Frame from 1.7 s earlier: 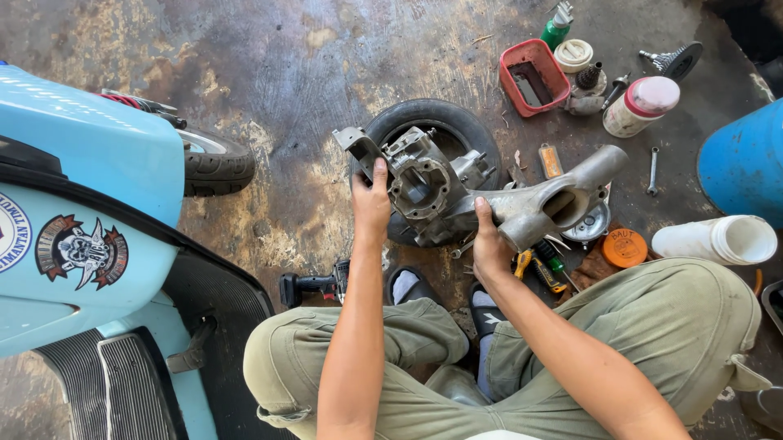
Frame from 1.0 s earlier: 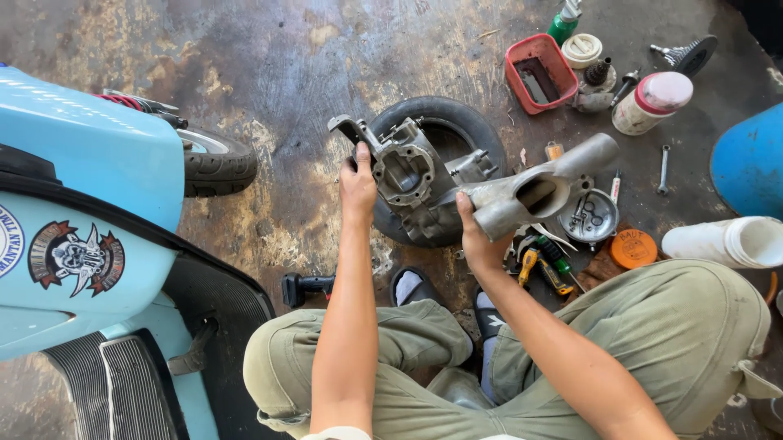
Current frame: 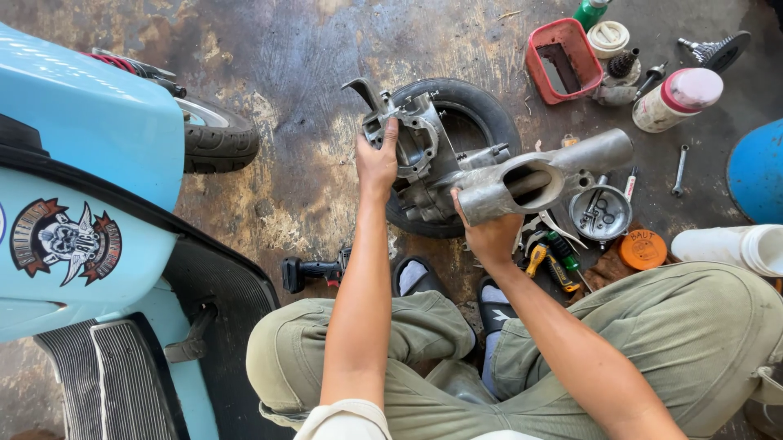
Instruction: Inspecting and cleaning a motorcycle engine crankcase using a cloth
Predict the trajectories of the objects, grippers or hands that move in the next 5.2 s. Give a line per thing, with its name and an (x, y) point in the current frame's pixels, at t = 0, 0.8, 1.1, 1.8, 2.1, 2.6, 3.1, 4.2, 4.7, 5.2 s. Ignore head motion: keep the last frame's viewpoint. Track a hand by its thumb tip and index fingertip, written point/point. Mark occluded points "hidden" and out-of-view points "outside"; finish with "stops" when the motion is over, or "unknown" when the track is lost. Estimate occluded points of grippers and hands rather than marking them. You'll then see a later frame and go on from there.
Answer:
silver metal engine crankcase: (450, 171) (447, 165) (443, 159) (452, 157) (455, 152) (449, 151) (469, 145) (451, 159) stops
left hand: (394, 122)/(381, 138) (396, 145)/(379, 128) (399, 136)/(375, 122) (408, 143)/(376, 127) (410, 142)/(384, 125) (406, 133)/(381, 123) (428, 125)/(405, 102) (409, 153)/(382, 139) (406, 157)/(379, 145) (394, 149)/(369, 143)
right hand: (462, 182)/(472, 176) (449, 196)/(474, 177) (445, 181)/(472, 164) (460, 172)/(489, 166) (460, 176)/(490, 161) (467, 161)/(505, 135) (490, 178)/(525, 165) (470, 191)/(492, 181) (475, 198)/(493, 189) (479, 222)/(494, 229)

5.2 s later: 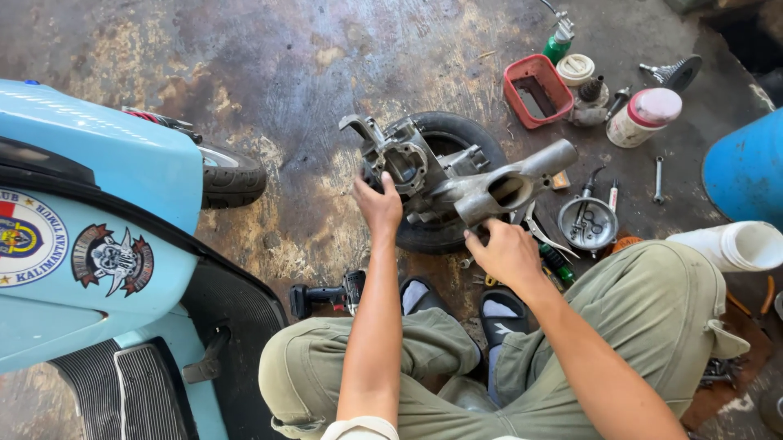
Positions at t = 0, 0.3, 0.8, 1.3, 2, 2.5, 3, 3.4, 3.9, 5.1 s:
silver metal engine crankcase: (440, 183) (455, 173) stops
dark blue cloth rag: hidden hidden outside outside outside outside outside (472, 277) (436, 247) (424, 220)
left hand: (387, 174)/(365, 170) (405, 151)/(400, 142) outside outside outside outside (755, 140)/(715, 169) (471, 222)/(463, 248) (431, 228)/(436, 221) (424, 174)/(405, 182)
right hand: (469, 233)/(485, 239) (490, 219)/(484, 209) (754, 289)/(745, 270) outside outside outside (692, 235)/(731, 188) (470, 265)/(471, 252) (450, 230)/(445, 226) (439, 211)/(450, 189)

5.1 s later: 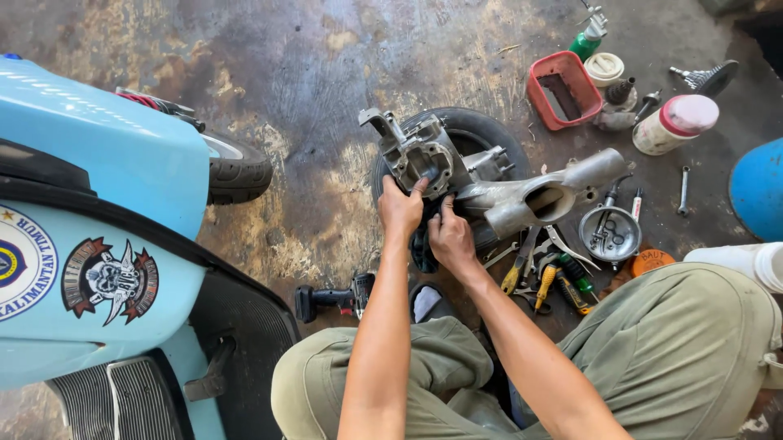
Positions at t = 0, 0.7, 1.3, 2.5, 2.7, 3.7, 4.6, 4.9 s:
silver metal engine crankcase: (460, 183) (460, 183) (456, 184) (453, 178) (454, 178) (444, 173) stops
dark blue cloth rag: (425, 235) (428, 232) (423, 234) (554, 213) (605, 138) (457, 153) (455, 159) (456, 161)
right hand: (437, 218)/(449, 195) (447, 210)/(451, 186) (439, 214)/(444, 193) (611, 116)/(597, 113) (640, 4)/outside (456, 174)/(466, 155) (455, 176)/(464, 169) (453, 178)/(458, 165)

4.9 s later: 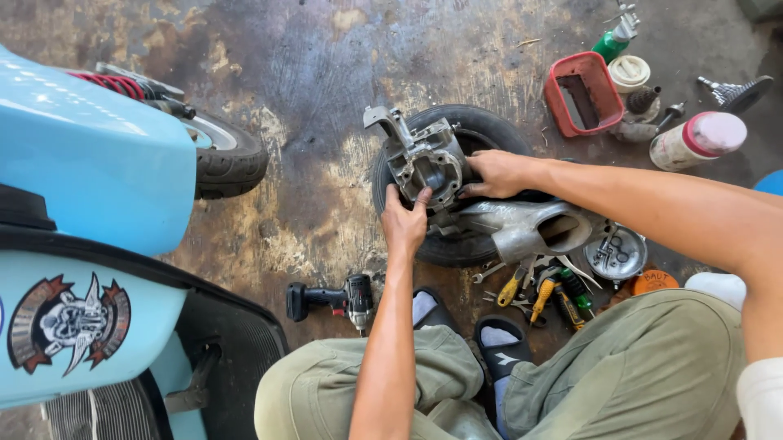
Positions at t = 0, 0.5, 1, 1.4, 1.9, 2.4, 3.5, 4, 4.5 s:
silver metal engine crankcase: (455, 193) (458, 197) (452, 200) (455, 197) (475, 206) (458, 201) (443, 192) stops
dark blue cloth rag: (471, 177) (507, 170) (500, 199) (481, 181) (473, 171) (477, 178) (461, 164) stops
left hand: (428, 184)/(409, 192) (424, 190)/(405, 195) (424, 190)/(405, 196) (425, 190)/(396, 189) (469, 174)/(473, 167) (417, 176)/(410, 166) (430, 201)/(386, 168) stops
right hand: (465, 192)/(470, 176) (498, 166)/(505, 148) (477, 186)/(467, 182) (470, 186)/(479, 177) (477, 189)/(486, 173) (495, 191)/(475, 180) (469, 191)/(447, 189) (467, 186)/(445, 186) (476, 186)/(443, 188)

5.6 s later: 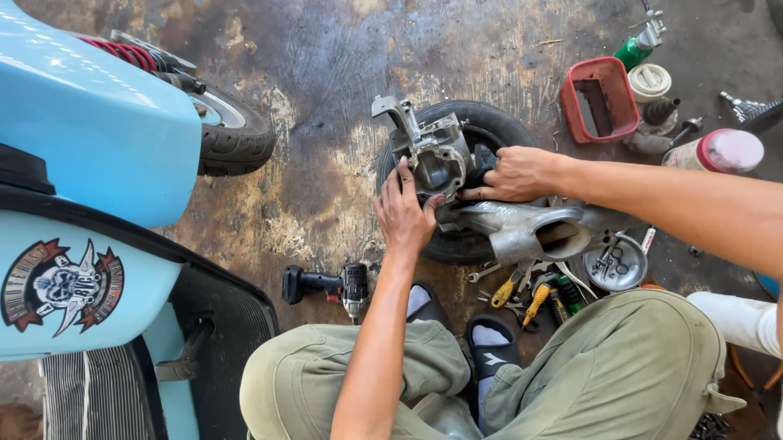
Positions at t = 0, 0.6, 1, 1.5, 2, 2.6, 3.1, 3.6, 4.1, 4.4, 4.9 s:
dark blue cloth rag: (482, 165) (482, 163) (482, 165) (477, 177) (466, 225) (468, 205) (468, 208) (469, 213) (478, 194) stops
left hand: (446, 194)/(403, 158) (447, 196)/(405, 158) (445, 195)/(404, 158) (445, 192)/(404, 158) (456, 236)/(455, 229) (443, 223)/(453, 213) (446, 221)/(447, 215) (444, 235)/(454, 213) (450, 243)/(446, 237) (447, 240)/(443, 226) (451, 236)/(450, 215)
right hand: (500, 190)/(466, 196) (501, 186)/(466, 195) (501, 187)/(468, 201) (492, 195)/(470, 205) (485, 231)/(472, 215) (480, 202)/(476, 194) (482, 203)/(479, 195) (482, 206)/(482, 199) (500, 177)/(511, 171) (497, 163)/(508, 166) (492, 181)/(494, 170)

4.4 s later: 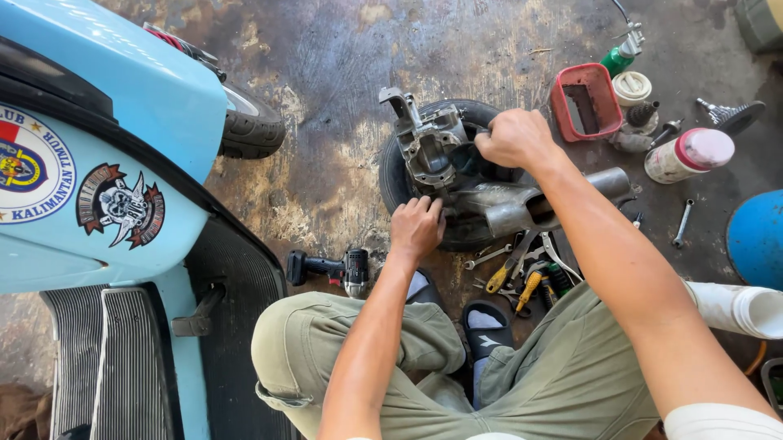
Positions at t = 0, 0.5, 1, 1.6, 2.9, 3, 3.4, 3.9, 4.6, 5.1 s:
left hand: (443, 214)/(439, 201) (446, 209)/(445, 189) (451, 199)/(450, 187) (434, 162)/(427, 158) (445, 196)/(450, 183) (446, 196)/(450, 183) (446, 196)/(452, 186) (444, 196)/(451, 186) (446, 201)/(450, 185) (445, 202)/(454, 179)
right hand: (488, 139)/(498, 144) (483, 156)/(486, 149) (479, 184)/(479, 173) (463, 178)/(460, 148) (483, 170)/(486, 160) (479, 169)/(482, 160) (483, 177)/(485, 161) (470, 177)/(492, 165) (469, 175)/(486, 159) (469, 174)/(489, 158)

